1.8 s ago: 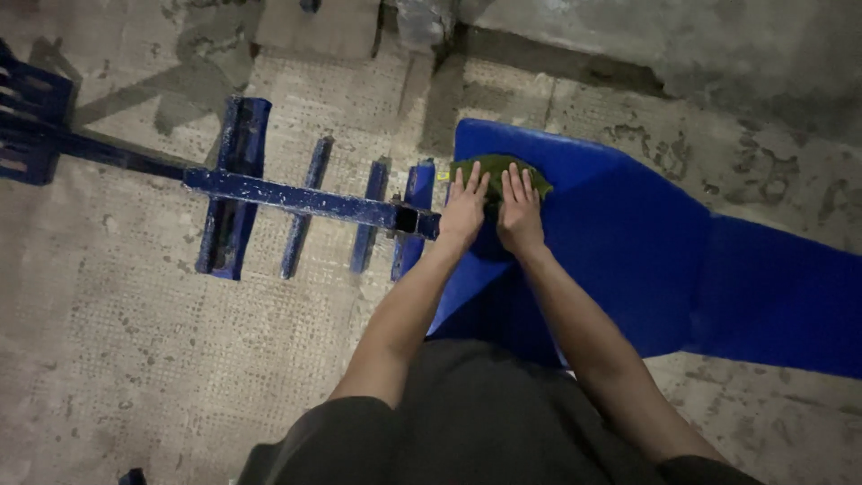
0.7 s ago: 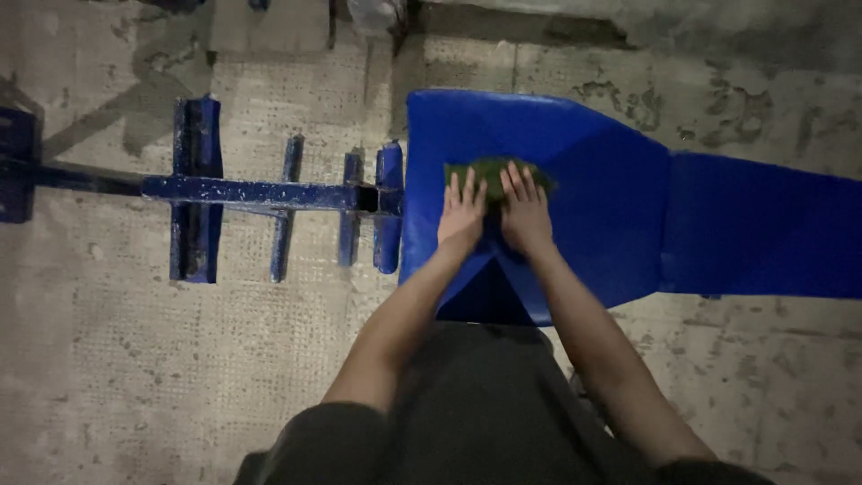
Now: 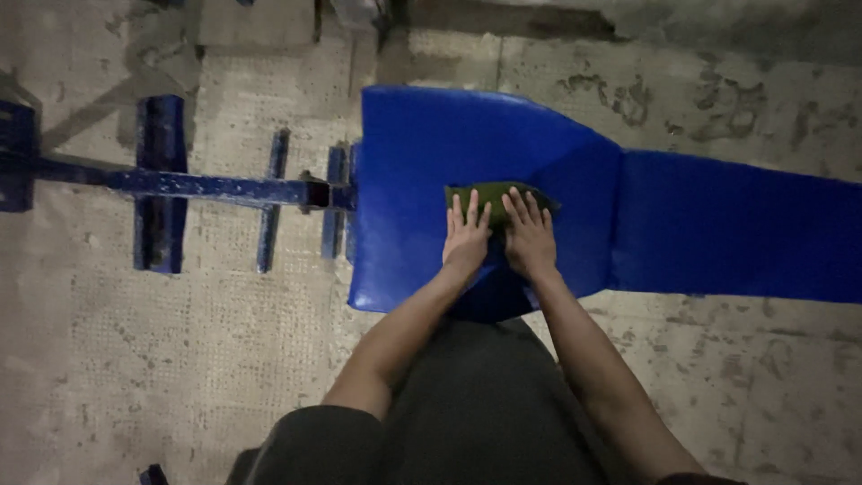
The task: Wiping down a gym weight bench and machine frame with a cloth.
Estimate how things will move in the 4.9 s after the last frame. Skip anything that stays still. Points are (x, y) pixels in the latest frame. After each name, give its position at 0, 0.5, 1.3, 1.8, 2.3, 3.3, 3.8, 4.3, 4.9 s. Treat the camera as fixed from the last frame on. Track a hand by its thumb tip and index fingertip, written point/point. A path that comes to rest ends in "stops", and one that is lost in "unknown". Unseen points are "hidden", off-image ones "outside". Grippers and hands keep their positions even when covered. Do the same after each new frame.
dark green cloth: (498, 202) (535, 194) (573, 168) (572, 199) (572, 234) (566, 269) (566, 261) (568, 256) (557, 258)
left hand: (490, 232)/(490, 203) (525, 226)/(523, 197) (565, 197)/(567, 169) (556, 227)/(561, 199) (557, 257)/(561, 233) (543, 295)/(554, 267) (550, 285)/(551, 257) (547, 280)/(553, 252) (539, 282)/(541, 256)
right hand: (509, 228)/(506, 195) (544, 215)/(542, 185) (585, 188)/(592, 159) (586, 223)/(590, 192) (582, 258)/(586, 226) (585, 299)/(582, 266) (582, 284)/(582, 257) (579, 275)/(585, 248) (572, 275)/(565, 254)

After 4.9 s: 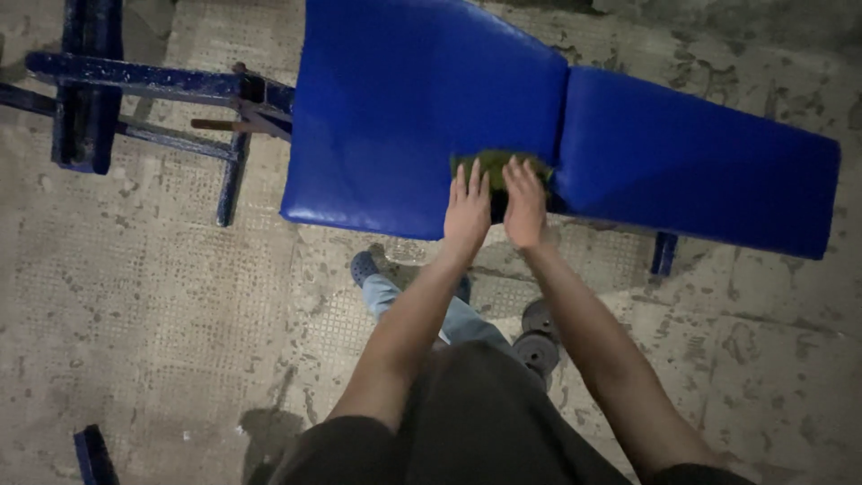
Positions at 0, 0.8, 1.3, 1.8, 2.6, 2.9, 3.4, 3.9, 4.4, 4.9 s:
dark green cloth: (500, 171) (468, 201) (457, 158) (438, 131) (422, 170) (410, 195) (399, 198) (390, 181) (388, 169) (380, 164)
left hand: (482, 198)/(484, 169) (450, 227)/(454, 197) (439, 183)/(442, 154) (422, 158)/(422, 129) (411, 197)/(407, 166) (403, 213)/(397, 185) (383, 224)/(385, 193) (375, 205)/(374, 173) (385, 196)/(377, 166) (373, 185)/(369, 156)
right hand: (514, 189)/(507, 164) (480, 219)/(472, 195) (469, 189)/(464, 151) (444, 156)/(440, 124) (425, 190)/(429, 161) (419, 214)/(416, 185) (406, 220)/(406, 191) (410, 211)/(404, 176) (390, 195)/(388, 162) (384, 187)/(383, 158)

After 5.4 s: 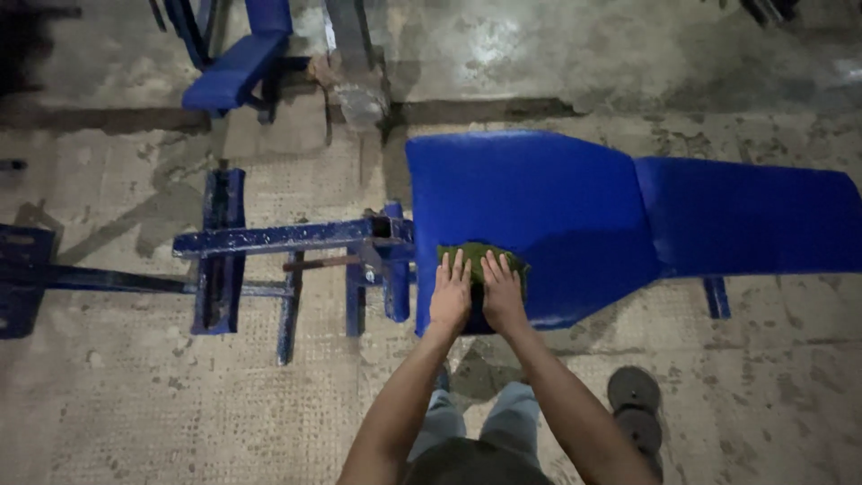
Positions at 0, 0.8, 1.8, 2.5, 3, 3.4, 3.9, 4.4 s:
dark green cloth: (481, 264) (464, 292) (449, 271) (447, 259) (446, 208) (437, 236) (394, 218) (391, 229)
left hand: (465, 285)/(467, 257) (452, 315)/(450, 286) (439, 293)/(433, 269) (439, 286)/(435, 260) (438, 228)/(434, 205) (431, 265)/(431, 243) (389, 240)/(384, 218) (389, 255)/(387, 235)
right hand: (486, 283)/(484, 258) (478, 308)/(469, 280) (456, 284)/(445, 261) (459, 279)/(448, 253) (450, 229)/(447, 203) (449, 254)/(435, 232) (386, 245)/(394, 217) (405, 246)/(394, 226)

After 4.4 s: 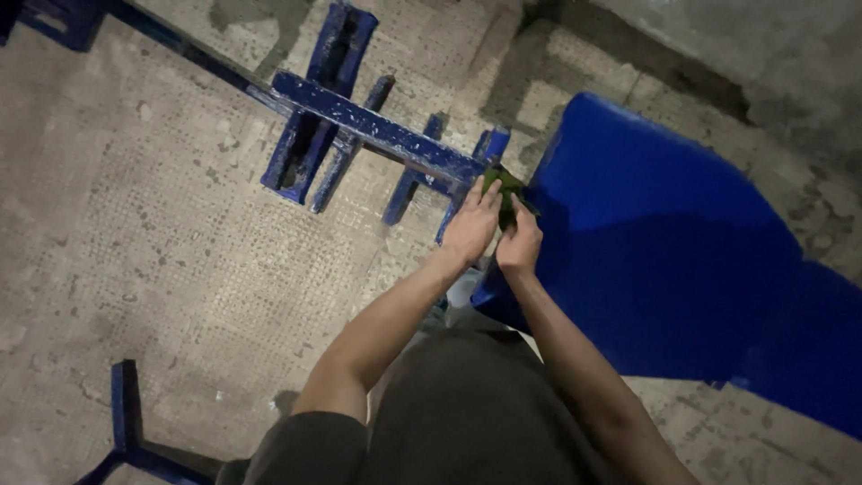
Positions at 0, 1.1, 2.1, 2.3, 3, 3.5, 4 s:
dark green cloth: (506, 193) (450, 150) (438, 157) (449, 147) (390, 125) (407, 135) (417, 149)
left hand: (489, 216)/(497, 193) (423, 172)/(438, 142) (418, 174)/(433, 151) (430, 167)/(446, 145) (364, 146)/(379, 120) (387, 159)/(401, 133) (404, 174)/(417, 148)
right hand: (512, 221)/(514, 194) (452, 177)/(459, 146) (423, 193)/(449, 160) (445, 175)/(463, 149) (385, 158)/(397, 127) (404, 174)/(413, 136) (409, 179)/(422, 148)

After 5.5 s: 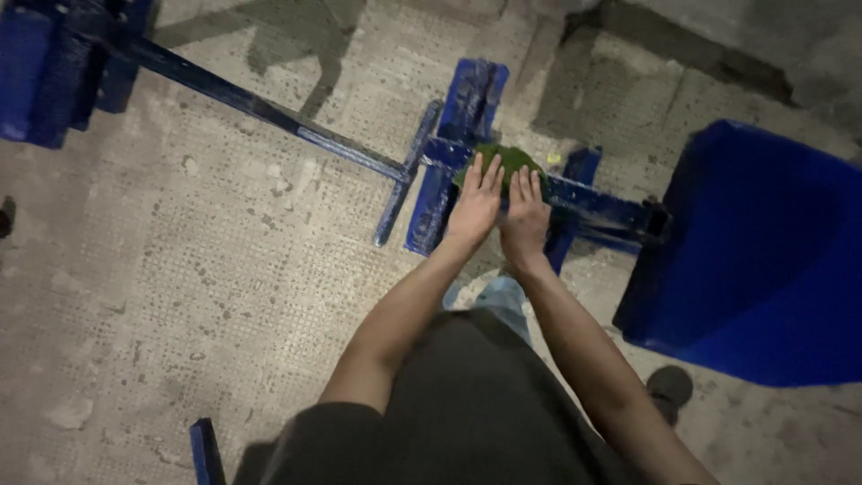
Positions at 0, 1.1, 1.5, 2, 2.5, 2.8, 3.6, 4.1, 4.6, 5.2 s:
dark green cloth: (502, 168) (449, 153) (456, 134) (469, 103) (466, 111) (469, 90) (467, 109) (469, 99) (475, 89) (439, 227)
left hand: (490, 195)/(499, 164) (456, 187)/(444, 157) (472, 162)/(453, 138) (503, 105)/(469, 96) (488, 136)/(469, 120) (488, 105)/(466, 88) (486, 136)/(463, 116) (488, 124)/(467, 102) (478, 122)/(470, 110) (474, 257)/(439, 235)
right hand: (497, 208)/(516, 171) (481, 178)/(457, 151) (481, 144)/(460, 124) (497, 94)/(477, 77) (493, 130)/(470, 115) (492, 83)/(476, 70) (490, 118)/(469, 108) (483, 92)/(469, 82) (505, 99)/(477, 86) (471, 215)/(441, 215)

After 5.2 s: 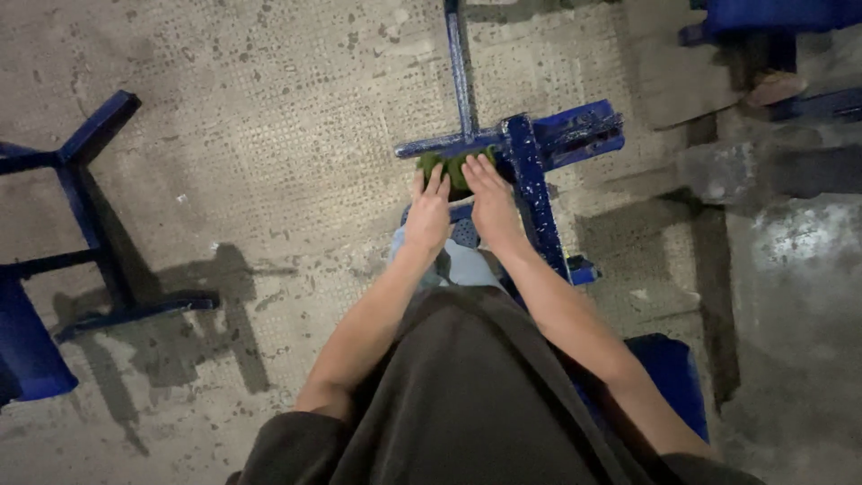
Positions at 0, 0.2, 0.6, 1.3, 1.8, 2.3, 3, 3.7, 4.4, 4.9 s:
dark green cloth: (454, 171) (457, 174) (460, 166) (453, 169) (482, 187) (481, 188) (497, 196) (567, 333) (486, 475) (520, 483)
left hand: (448, 219)/(447, 177) (449, 208)/(454, 177) (445, 194)/(449, 163) (446, 198)/(451, 169) (484, 225)/(485, 202) (483, 222)/(483, 201) (477, 238)/(495, 205) (536, 305)/(567, 312) (485, 451)/(496, 459) (509, 466)/(533, 483)
right hand: (482, 191)/(465, 165) (487, 200)/(469, 172) (478, 199)/(463, 160) (471, 209)/(460, 174) (488, 213)/(494, 185) (488, 206)/(498, 177) (517, 236)/(510, 198) (536, 354)/(575, 334) outside outside

